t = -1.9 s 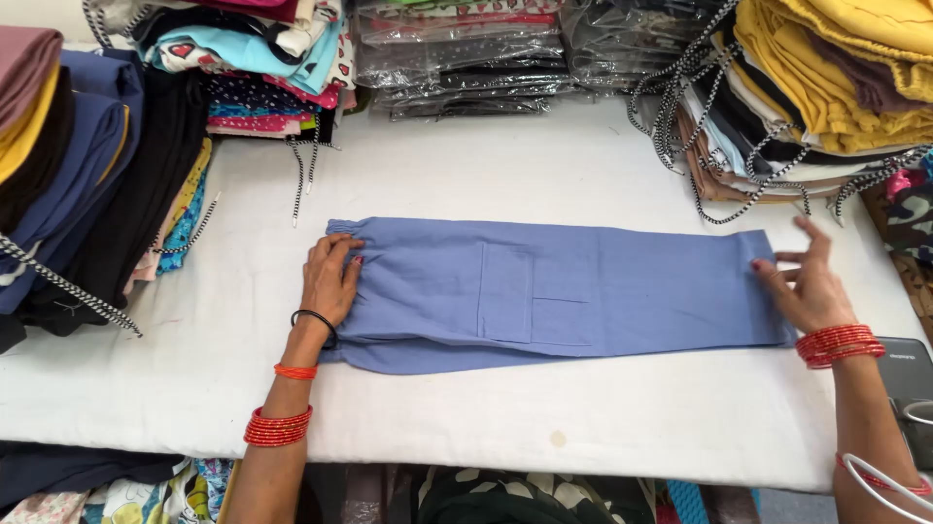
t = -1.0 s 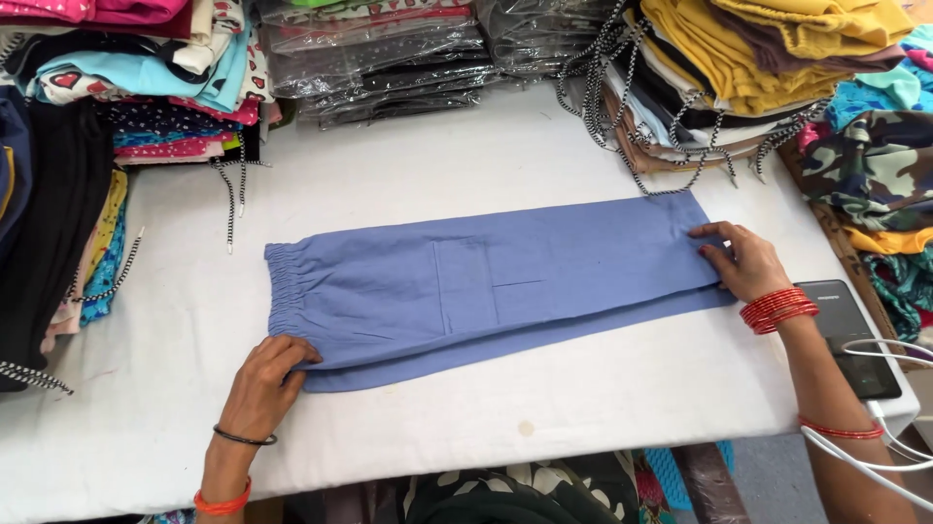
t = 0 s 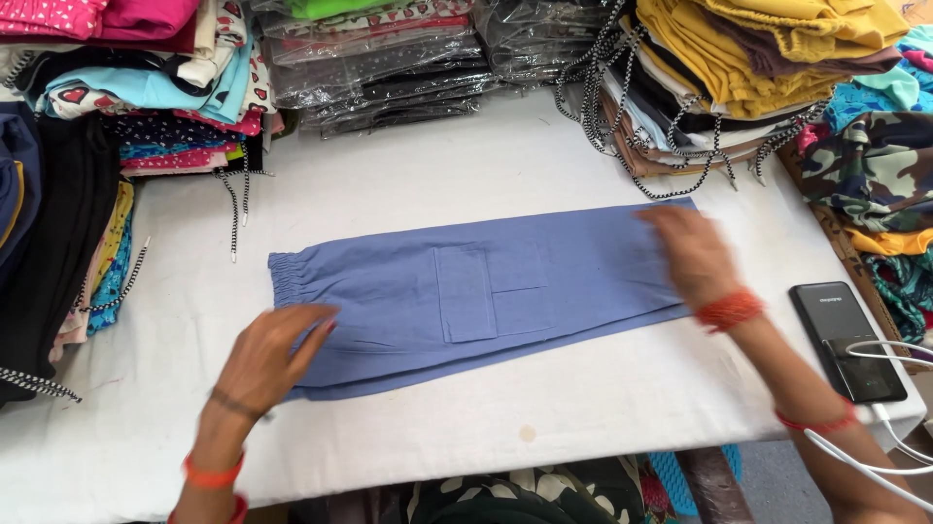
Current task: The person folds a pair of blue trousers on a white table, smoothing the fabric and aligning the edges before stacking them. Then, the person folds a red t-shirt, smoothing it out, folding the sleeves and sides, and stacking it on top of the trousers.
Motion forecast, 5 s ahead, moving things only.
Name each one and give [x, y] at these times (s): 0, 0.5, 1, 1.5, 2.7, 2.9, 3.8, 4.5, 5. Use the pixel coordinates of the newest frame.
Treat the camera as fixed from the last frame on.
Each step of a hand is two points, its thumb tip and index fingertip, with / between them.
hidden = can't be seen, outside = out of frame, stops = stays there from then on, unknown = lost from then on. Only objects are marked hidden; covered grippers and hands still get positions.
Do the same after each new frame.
blue cargo trousers: [503, 295] [503, 295] [503, 295] [503, 295] [497, 305] [497, 308] [498, 291] [496, 254] [501, 286]
left hand: [327, 329]/[333, 314] [444, 295]/[437, 249] [358, 281]/[323, 245] [467, 372]/[486, 334] [341, 277]/[325, 253] [337, 284]/[317, 259] [293, 264]/[292, 250] [285, 330]/[286, 316] [292, 383]/[292, 368]
right hand: [662, 232]/[644, 215] [533, 276]/[530, 231] [655, 238]/[687, 200] [542, 355]/[515, 324] [639, 243]/[656, 214] [644, 249]/[665, 225] [669, 225]/[667, 206] [700, 254]/[704, 243] [721, 304]/[724, 293]

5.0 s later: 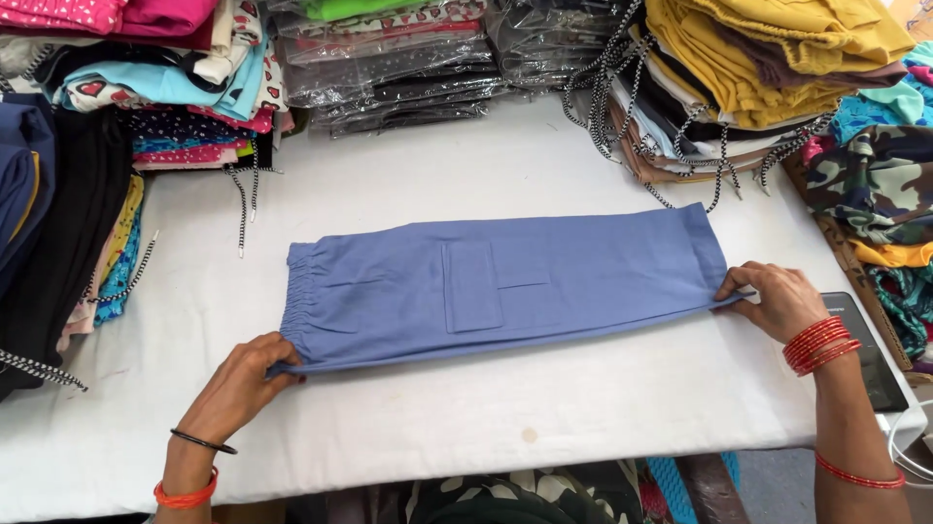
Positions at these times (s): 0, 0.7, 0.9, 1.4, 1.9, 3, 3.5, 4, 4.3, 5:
left hand: [296, 378]/[297, 363] [462, 334]/[466, 285] [459, 345]/[468, 301] [453, 345]/[459, 299] [371, 251]/[364, 228] [330, 249]/[319, 238] [416, 294]/[416, 286] [496, 348]/[490, 334] [492, 338]/[483, 341] [503, 354]/[482, 349]
right hand: [721, 310]/[724, 299] [511, 307]/[504, 258] [538, 288]/[535, 240] [676, 239]/[701, 199] [744, 174]/[752, 149] [701, 250]/[721, 247] [703, 253]/[722, 230] [714, 271]/[729, 230] [710, 277]/[723, 240] [709, 292]/[731, 250]

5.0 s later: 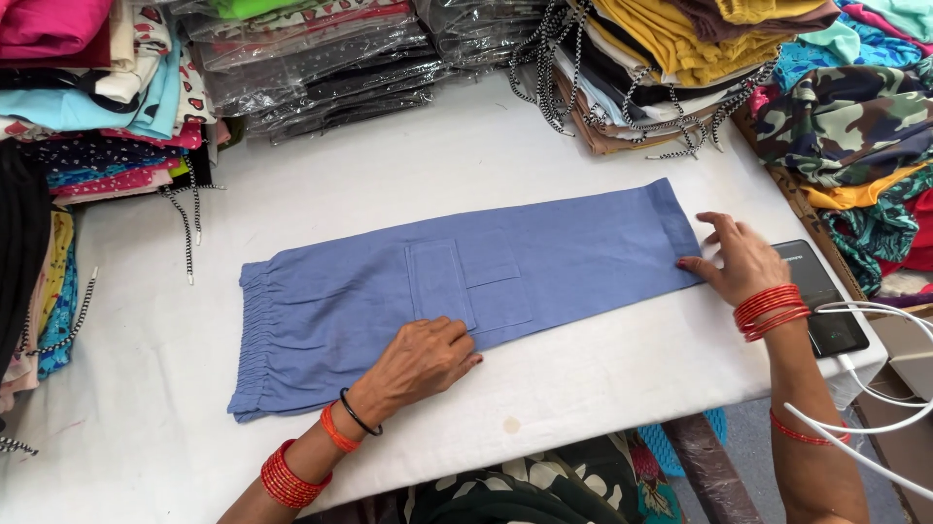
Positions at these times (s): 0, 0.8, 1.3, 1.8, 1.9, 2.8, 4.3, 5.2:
left hand: [476, 360]/[454, 356] [458, 282]/[459, 242] [443, 263]/[426, 224] [292, 267]/[278, 236] [295, 266]/[280, 235] [366, 377]/[325, 317] [391, 309]/[374, 272] [381, 294]/[372, 265]
right hand: [678, 268]/[696, 222] [631, 213]/[649, 171] [508, 286]/[498, 235] [622, 202]/[636, 162] [626, 202]/[643, 162] [612, 267]/[618, 212] [530, 336]/[530, 331] outside

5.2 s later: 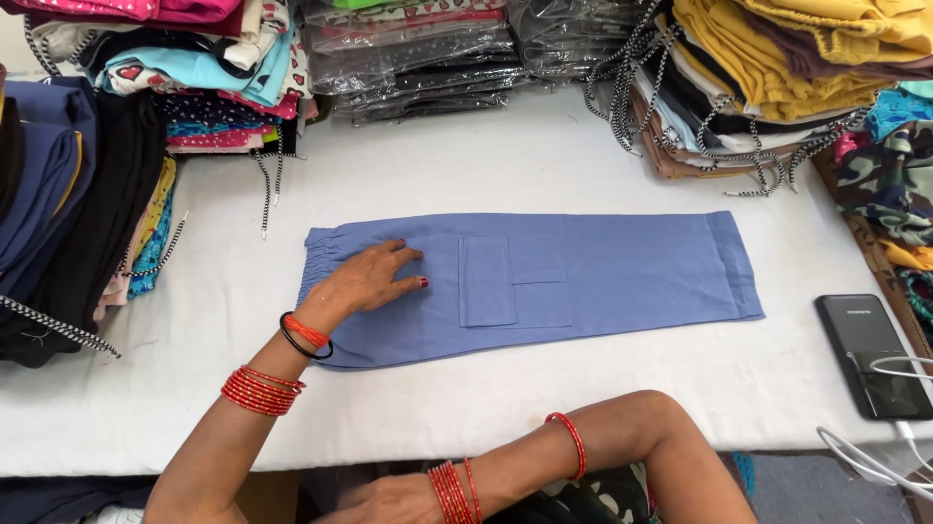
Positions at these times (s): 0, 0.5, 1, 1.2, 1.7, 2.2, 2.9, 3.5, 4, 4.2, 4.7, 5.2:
blue cargo trousers: [525, 281] [525, 281] [525, 281] [525, 281] [517, 284] [520, 280] [515, 246] [519, 267] [515, 287] stops
left hand: [421, 282]/[415, 253] [437, 239]/[430, 212] [459, 270]/[450, 225] [423, 256]/[410, 218] [338, 253]/[323, 237] [325, 240]/[317, 225] [298, 296]/[300, 283] [290, 334]/[298, 326] [302, 338]/[320, 312] [426, 275]/[424, 235] [440, 294]/[424, 244] [405, 292]/[387, 251]
right hand: outside [466, 305]/[462, 248] [686, 222]/[710, 184] [690, 219]/[716, 187] [678, 232]/[706, 207] [709, 224]/[709, 206] [746, 261]/[740, 252] [754, 288]/[746, 282] [755, 288]/[721, 270] [586, 299]/[582, 248] [681, 243]/[713, 205] [685, 260]/[729, 263]

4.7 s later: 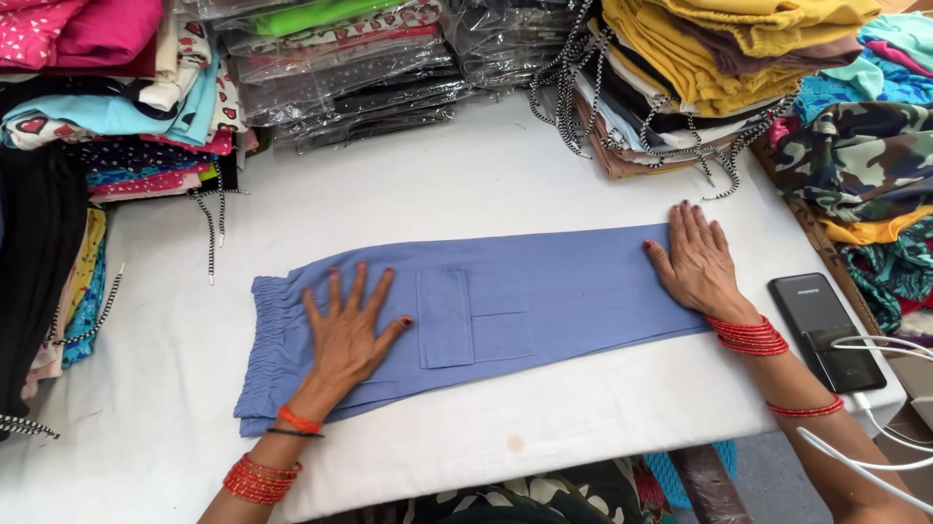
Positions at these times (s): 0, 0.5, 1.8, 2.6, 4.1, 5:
blue cargo trousers: [483, 307] [482, 309] [416, 319] [398, 322] [388, 324] [390, 323]
left hand: [410, 321]/[390, 271] [375, 323]/[352, 282] [426, 258]/[461, 253] [432, 273]/[399, 260] [380, 317]/[378, 277] [426, 325]/[393, 280]
right hand: [645, 246]/[673, 205] [651, 262]/[694, 261] [490, 310]/[479, 264] [480, 357]/[466, 311] [513, 322]/[501, 293] [510, 293]/[519, 239]

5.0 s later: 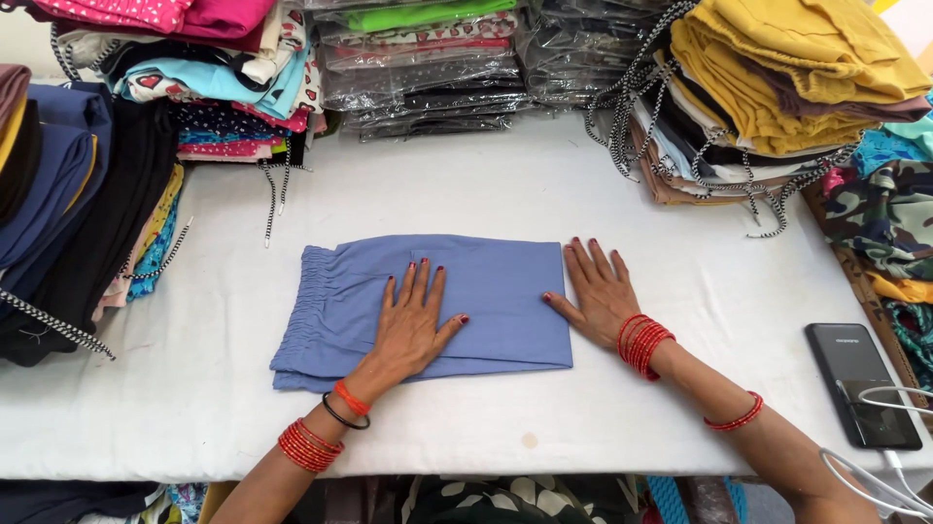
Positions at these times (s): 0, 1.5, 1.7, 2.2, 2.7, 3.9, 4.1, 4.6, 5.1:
blue cargo trousers: [430, 309] [565, 295] [562, 295] [499, 305] stops
left hand: [464, 315]/[438, 269] [540, 267]/[545, 252] [536, 290]/[547, 279] [514, 349]/[543, 344] [539, 400]/[558, 404] [484, 275]/[465, 235] [459, 257]/[442, 223] [491, 289]/[495, 255] [481, 271]/[480, 243]
right hand: [547, 298]/[563, 247] [672, 246]/[686, 208] [650, 242]/[665, 198] [496, 270]/[499, 235] [511, 256]/[503, 236] [557, 270]/[559, 237] [568, 252]/[552, 227] [499, 334]/[503, 279] [529, 405]/[519, 346]

